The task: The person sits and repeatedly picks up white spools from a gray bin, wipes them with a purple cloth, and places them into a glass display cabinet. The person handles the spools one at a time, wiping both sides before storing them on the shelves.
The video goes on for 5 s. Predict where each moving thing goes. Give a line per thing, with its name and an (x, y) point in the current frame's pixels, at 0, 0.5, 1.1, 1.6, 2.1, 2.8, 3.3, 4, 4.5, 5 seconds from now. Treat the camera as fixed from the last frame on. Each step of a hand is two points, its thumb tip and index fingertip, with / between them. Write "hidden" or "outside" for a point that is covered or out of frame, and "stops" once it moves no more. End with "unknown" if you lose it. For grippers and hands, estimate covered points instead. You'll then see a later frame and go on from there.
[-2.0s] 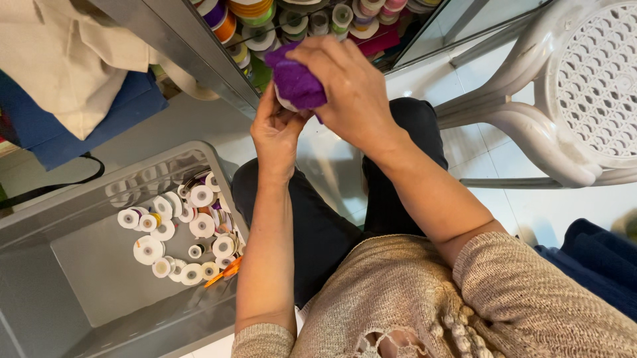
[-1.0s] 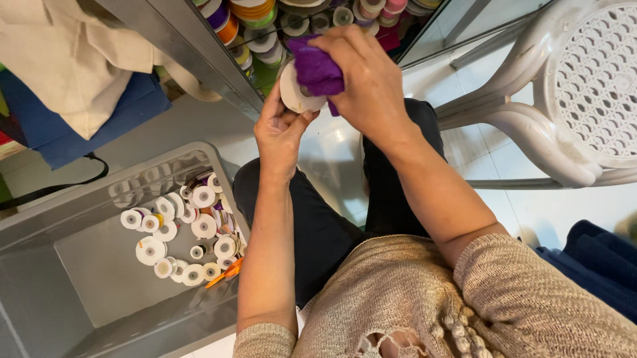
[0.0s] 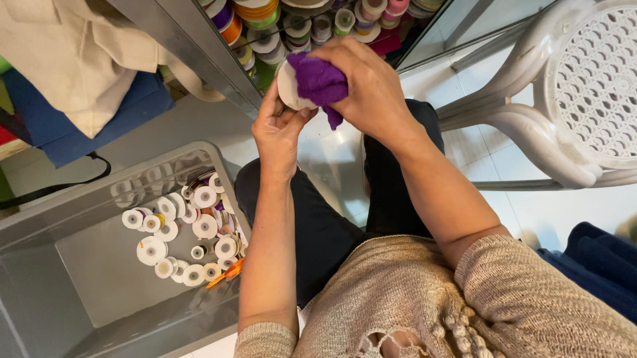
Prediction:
purple cloth: (320, 84) (300, 85) (326, 83) (298, 91) (325, 93) (297, 102) (322, 102) (301, 73) (301, 105) (322, 76)
white ribbon spool: (299, 85) (296, 90) (301, 84) (301, 82) (301, 81) (301, 73) (302, 81) (303, 93) (299, 71) (304, 85)
left hand: (310, 110)/(281, 75) (310, 111)/(280, 77) (309, 108)/(280, 75) (307, 113)/(293, 83) (310, 108)/(280, 74) (305, 115)/(294, 92) (309, 109)/(280, 75) (309, 114)/(289, 79) (305, 114)/(290, 89) (310, 110)/(287, 76)
right hand: (313, 85)/(309, 57) (303, 89)/(294, 61) (322, 83)/(316, 59) (310, 93)/(292, 65) (320, 96)/(314, 70) (308, 102)/(287, 78) (317, 108)/(309, 80) (315, 76)/(300, 45) (307, 108)/(288, 84) (320, 77)/(314, 51)

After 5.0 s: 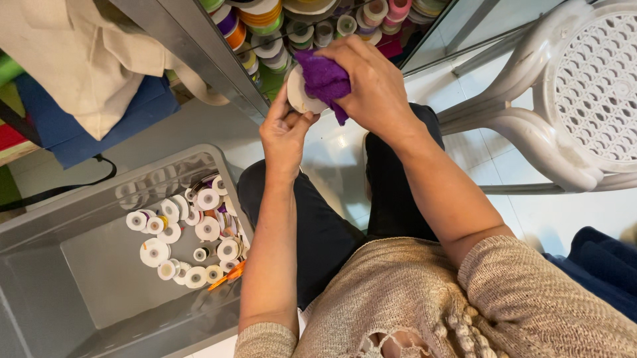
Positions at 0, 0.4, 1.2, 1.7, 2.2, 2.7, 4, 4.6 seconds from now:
purple cloth: (324, 81) (298, 85) (316, 92) (317, 71) (306, 105) (325, 79) (310, 65) (296, 100)
white ribbon spool: (307, 89) (304, 100) (301, 89) (306, 92) (302, 77) (305, 87) (304, 93) (300, 72)
left hand: (313, 114)/(290, 80) (308, 120)/(303, 95) (310, 114)/(287, 80) (311, 113)/(289, 81) (308, 114)/(283, 83) (310, 113)/(287, 80) (311, 113)/(288, 82) (311, 112)/(292, 88)
right hand: (322, 81)/(316, 56) (312, 87)/(294, 59) (312, 94)/(304, 67) (326, 78)/(314, 44) (319, 109)/(299, 82) (319, 81)/(318, 52) (312, 70)/(305, 37) (310, 102)/(287, 77)

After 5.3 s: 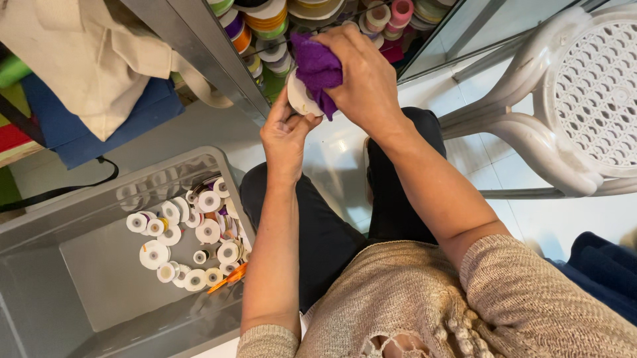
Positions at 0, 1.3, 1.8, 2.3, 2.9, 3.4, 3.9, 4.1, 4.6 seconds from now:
purple cloth: (317, 69) (303, 80) (330, 98) (320, 106) outside outside outside outside outside
white ribbon spool: (307, 93) (299, 95) (308, 88) (310, 79) outside outside outside outside outside
left hand: (317, 115)/(290, 82) (311, 117)/(282, 83) (315, 114)/(290, 83) (316, 113)/(292, 79) outside outside outside outside outside
right hand: (319, 75)/(313, 40) (314, 91)/(303, 59) (335, 111)/(325, 77) (330, 116)/(319, 82) outside outside outside outside outside

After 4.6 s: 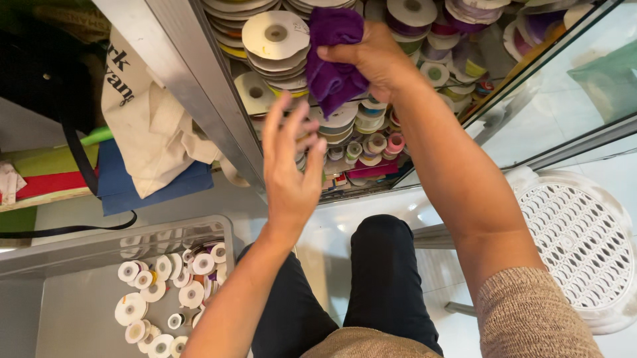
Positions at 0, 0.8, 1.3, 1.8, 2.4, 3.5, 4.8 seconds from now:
purple cloth: (333, 60) (285, 72) (306, 143) (185, 252) (185, 262) (186, 257) (337, 194)
white ribbon spool: hidden hidden (224, 278) (224, 278) (224, 278) (215, 282) (305, 186)
left hand: (318, 140)/(304, 106) (307, 165)/(306, 143) (240, 229)/(239, 219) (184, 265)/(177, 255) (210, 298)/(210, 292) (212, 288)/(209, 291) (300, 200)/(285, 175)
right hand: (319, 56)/(324, 38) (273, 71)/(280, 48) (297, 152)/(305, 125) (180, 268)/(177, 233) (175, 263)/(176, 247) (182, 258)/(182, 247) (325, 200)/(336, 174)

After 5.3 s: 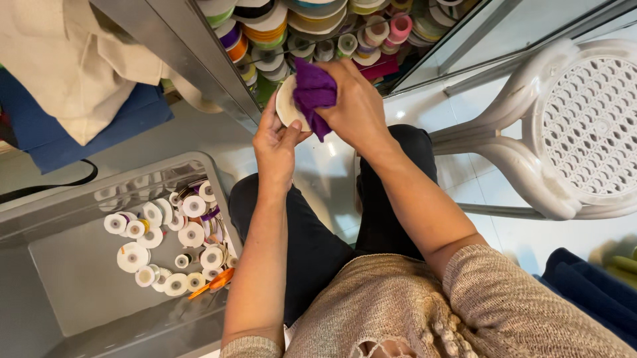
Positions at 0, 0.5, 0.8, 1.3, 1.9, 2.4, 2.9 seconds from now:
purple cloth: (314, 93) (297, 117) (318, 118) (319, 91) (308, 120) (312, 84) (282, 130)
right hand: (311, 106)/(312, 70) (300, 131)/(288, 96) (319, 129)/(309, 96) (320, 96)/(318, 65) (303, 123)/(298, 98) (311, 88)/(310, 58) (291, 141)/(276, 108)

